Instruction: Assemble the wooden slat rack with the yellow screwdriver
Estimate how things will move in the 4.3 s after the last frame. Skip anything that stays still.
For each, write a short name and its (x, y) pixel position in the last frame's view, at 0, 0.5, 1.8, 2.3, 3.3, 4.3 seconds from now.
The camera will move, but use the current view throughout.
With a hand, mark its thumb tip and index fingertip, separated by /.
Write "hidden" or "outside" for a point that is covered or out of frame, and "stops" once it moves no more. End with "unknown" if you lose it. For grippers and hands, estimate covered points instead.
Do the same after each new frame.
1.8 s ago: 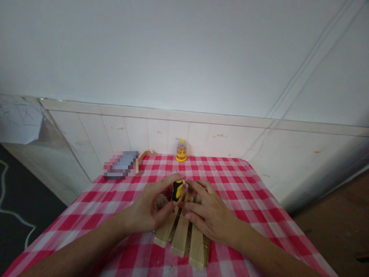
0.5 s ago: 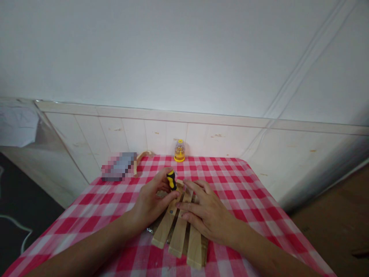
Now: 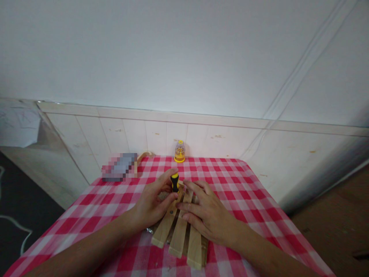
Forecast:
yellow and black screwdriver: (175, 185) (169, 182) (167, 189) (171, 193) (174, 191) (171, 182)
left hand: (175, 192)/(177, 169) (171, 190)/(167, 166) (173, 197)/(166, 173) (176, 204)/(171, 177) (173, 201)/(177, 174) (177, 191)/(170, 168)

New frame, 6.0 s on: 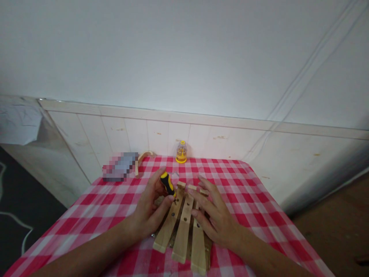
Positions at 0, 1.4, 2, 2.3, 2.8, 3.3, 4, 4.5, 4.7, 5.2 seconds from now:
yellow and black screwdriver: (169, 185) (167, 188) (174, 164) (195, 176) (226, 193) (224, 206) (201, 208) (192, 206) (188, 206) (183, 206)
wooden slat rack on a brown base board: (183, 229) (187, 219) (186, 221) (186, 221) (186, 221) (185, 220) (182, 226) stops
left hand: (170, 196)/(165, 169) (173, 189)/(161, 171) (180, 172)/(171, 143) (195, 186)/(189, 154) (178, 184)/(181, 163) (180, 189)/(188, 192) (178, 192)/(185, 192) stops
right hand: (196, 208)/(189, 190) (208, 191)/(201, 180) (221, 162)/(210, 169) (218, 163)/(212, 159) (225, 179)/(221, 175) (230, 198)/(229, 186) (203, 213)/(203, 193) (197, 211)/(191, 190) (194, 210)/(187, 189) (191, 211)/(180, 192)

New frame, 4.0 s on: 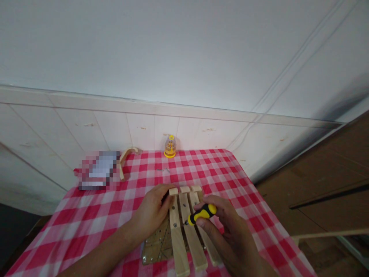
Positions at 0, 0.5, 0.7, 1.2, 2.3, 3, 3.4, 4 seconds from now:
yellow and black screwdriver: (200, 214) (191, 213) (187, 214) (183, 215) (186, 209) (188, 208) (187, 211) (182, 220)
right hand: (201, 217)/(201, 199) (196, 216)/(189, 198) (192, 215)/(185, 198) (189, 217)/(178, 202) (190, 208)/(185, 194) (192, 209)/(191, 192) (191, 212)/(187, 196) (192, 222)/(182, 209)

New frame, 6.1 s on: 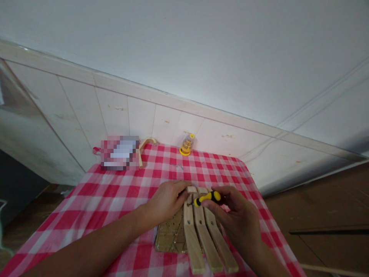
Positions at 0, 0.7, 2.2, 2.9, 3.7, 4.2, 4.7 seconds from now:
yellow and black screwdriver: (206, 199) (204, 198) (203, 199) (205, 198) (208, 216) (206, 222) (206, 220)
right hand: (205, 198)/(212, 191) (204, 197)/(205, 189) (198, 198)/(207, 197) (202, 198)/(206, 191) (209, 216)/(209, 203) (212, 228)/(205, 210) (207, 220)/(208, 208)

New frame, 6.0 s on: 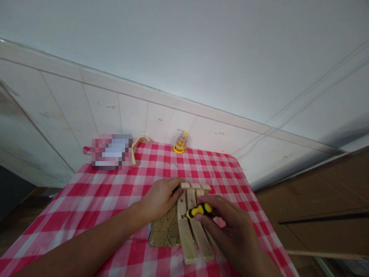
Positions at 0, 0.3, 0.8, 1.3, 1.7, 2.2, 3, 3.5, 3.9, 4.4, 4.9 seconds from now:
yellow and black screwdriver: (197, 211) (198, 211) (199, 213) (210, 200) (214, 199) (244, 201) (229, 243) (234, 244) (239, 245) (245, 246) (245, 246)
wooden slat rack on a brown base board: (186, 221) (186, 221) (186, 221) (185, 221) (186, 220) (187, 196) (189, 218) (184, 215) (180, 216) (174, 234) (173, 232)
left hand: (183, 187)/(186, 185) (182, 187)/(186, 185) (183, 187)/(186, 184) (180, 187)/(187, 184) (182, 186)/(187, 185) (175, 171)/(174, 177) (171, 210)/(164, 210) (167, 206)/(163, 213) (173, 206)/(165, 215) (172, 223)/(166, 221) (162, 219)/(158, 216)
right hand: (201, 213)/(197, 200) (197, 211)/(199, 202) (192, 214)/(201, 207) (209, 196)/(216, 195) (214, 196)/(220, 193) (243, 178)/(238, 180) (211, 205)/(205, 201) (211, 200)/(209, 192) (221, 202)/(213, 182) (207, 213)/(195, 198) (205, 220)/(196, 200)

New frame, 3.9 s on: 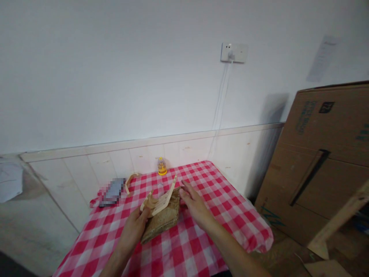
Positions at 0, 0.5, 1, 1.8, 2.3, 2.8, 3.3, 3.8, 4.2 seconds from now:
wooden slat rack on a brown base board: (161, 211) (153, 217) (154, 218) (154, 218) (153, 205) (155, 213) (160, 221) (145, 215) (137, 214)
left hand: (151, 203)/(152, 216) (147, 207)/(150, 215) (144, 209)/(146, 217) (142, 211)/(143, 217) (143, 223)/(129, 213) (141, 218)/(132, 208) (152, 222)/(149, 213) (137, 219)/(137, 212) (129, 219)/(133, 215)
right hand: (182, 189)/(180, 181) (168, 196)/(166, 194) (169, 200)/(165, 193) (167, 205)/(165, 196) (174, 201)/(170, 204) (169, 203)/(167, 194) (173, 196)/(171, 196) (187, 197)/(190, 192) (189, 208)/(188, 206)

